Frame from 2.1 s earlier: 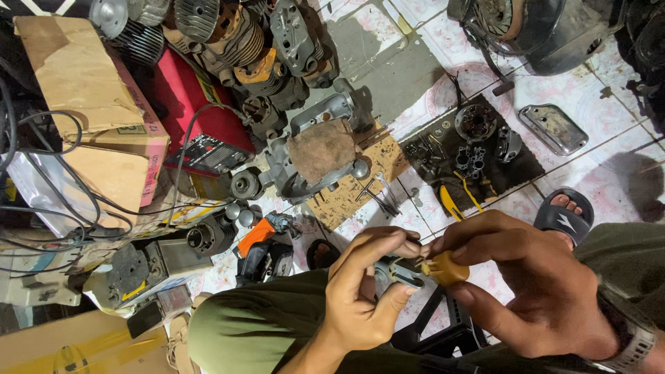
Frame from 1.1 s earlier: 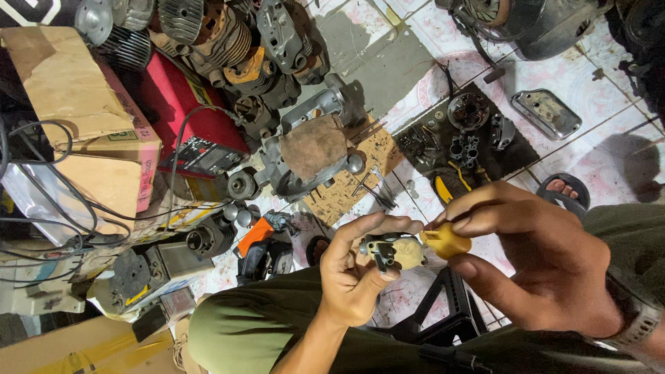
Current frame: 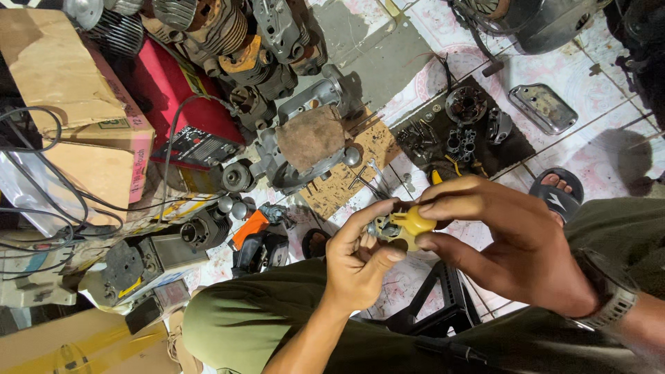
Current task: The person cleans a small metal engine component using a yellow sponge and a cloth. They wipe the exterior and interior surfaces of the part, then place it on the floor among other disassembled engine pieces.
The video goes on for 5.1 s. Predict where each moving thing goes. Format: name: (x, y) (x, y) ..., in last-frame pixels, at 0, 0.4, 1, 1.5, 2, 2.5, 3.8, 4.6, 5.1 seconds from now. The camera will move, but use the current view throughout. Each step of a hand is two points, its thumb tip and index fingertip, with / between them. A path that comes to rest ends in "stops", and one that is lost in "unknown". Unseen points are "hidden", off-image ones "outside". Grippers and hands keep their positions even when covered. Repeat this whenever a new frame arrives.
small grey metal carburetor part: (384, 230) (383, 222) (380, 216) (388, 209) (385, 182) (387, 159) (378, 190) (378, 219) (379, 217)
yellow plastic float: (417, 220) (413, 215) (405, 205) (408, 205) (404, 178) (405, 155) (402, 184) (398, 210) (402, 208)
left hand: (402, 248)/(390, 204) (397, 240)/(386, 193) (401, 226)/(381, 185) (403, 214)/(389, 191) (400, 183)/(386, 168) (403, 161)/(388, 150) (400, 192)/(385, 175) (397, 224)/(381, 206) (401, 223)/(384, 203)
right hand: (426, 248)/(422, 217) (418, 236)/(418, 205) (411, 219)/(408, 202) (422, 197)/(418, 194) (469, 154)/(468, 149) (431, 134)/(432, 135) (402, 115)/(404, 114) (409, 214)/(404, 212) (414, 215)/(414, 209)

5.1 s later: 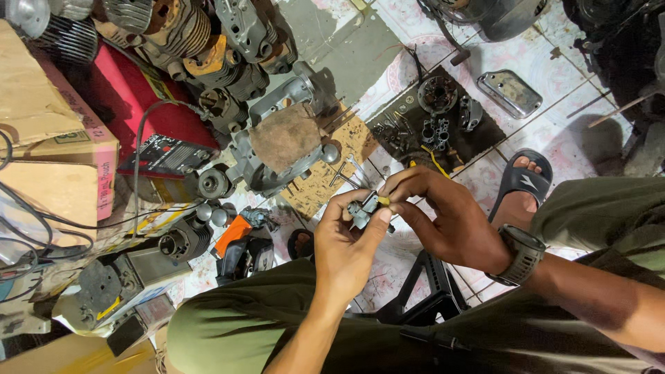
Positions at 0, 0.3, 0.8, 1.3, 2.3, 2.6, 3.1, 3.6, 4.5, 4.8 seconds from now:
small grey metal carburetor part: (362, 211) (362, 211) (361, 212) (362, 214) (368, 220) stops
yellow plastic float: (383, 199) (383, 200) (381, 201) (381, 204) (389, 198) (393, 206) (397, 207) (399, 210) (398, 219) (396, 222)
left hand: (383, 215)/(365, 197) (384, 215)/(364, 198) (385, 215)/(364, 197) (387, 214)/(363, 196) (386, 216)/(369, 200) (388, 221)/(374, 203) (394, 221)/(379, 203) (395, 223)/(378, 204) (381, 232)/(378, 208) (379, 229)/(377, 210)
right hand: (395, 205)/(394, 200) (395, 204)/(393, 200) (391, 204)/(390, 199) (388, 204)/(388, 206) (394, 225)/(395, 214) (393, 229)/(387, 202) (394, 224)/(385, 201) (395, 223)/(387, 204) (395, 244)/(411, 222) (394, 246)/(408, 224)

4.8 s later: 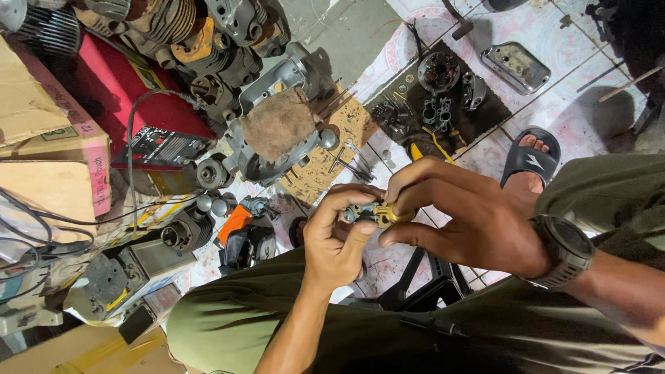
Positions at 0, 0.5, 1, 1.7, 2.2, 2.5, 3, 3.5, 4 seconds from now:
small grey metal carburetor part: (359, 213) (359, 212) (361, 203) (355, 196) (363, 197) (366, 201) (369, 210) (403, 286) (360, 212)
yellow plastic float: (388, 214) (392, 214) (378, 191) (386, 192) (388, 194) (390, 199) (396, 208) (409, 258) (384, 201)
left hand: (370, 221)/(369, 201) (367, 217)/(368, 198) (351, 193)/(356, 187) (368, 201)/(360, 177) (372, 210)/(352, 181) (374, 213)/(353, 187) (379, 225)/(356, 195) (349, 330)/(376, 284) (371, 223)/(348, 198)
right hand: (385, 240)/(399, 217) (386, 239)/(397, 214) (390, 206)/(381, 179) (392, 203)/(379, 173) (382, 207)/(382, 186) (385, 203)/(388, 189) (387, 220)/(394, 197) (452, 288)/(424, 268) (385, 228)/(384, 197)

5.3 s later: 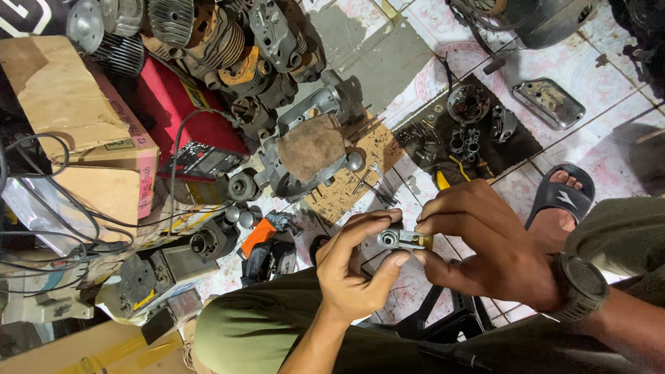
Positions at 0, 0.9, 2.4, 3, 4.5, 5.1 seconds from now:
small grey metal carburetor part: (398, 239) (395, 242) (379, 200) (380, 201) (375, 226) (373, 230)
thin yellow cleaning brush: (461, 170) (461, 170) (461, 170) (461, 156) (407, 221) (404, 214)
left hand: (406, 255)/(388, 223) (417, 253)/(391, 222) (394, 210)/(383, 185) (398, 210)/(386, 182) (406, 235)/(372, 213) (405, 238)/(369, 214)
right hand: (419, 257)/(422, 229) (414, 241)/(399, 216) (470, 195)/(470, 188) (470, 175)/(468, 164) (429, 214)/(432, 209) (434, 214)/(438, 204)

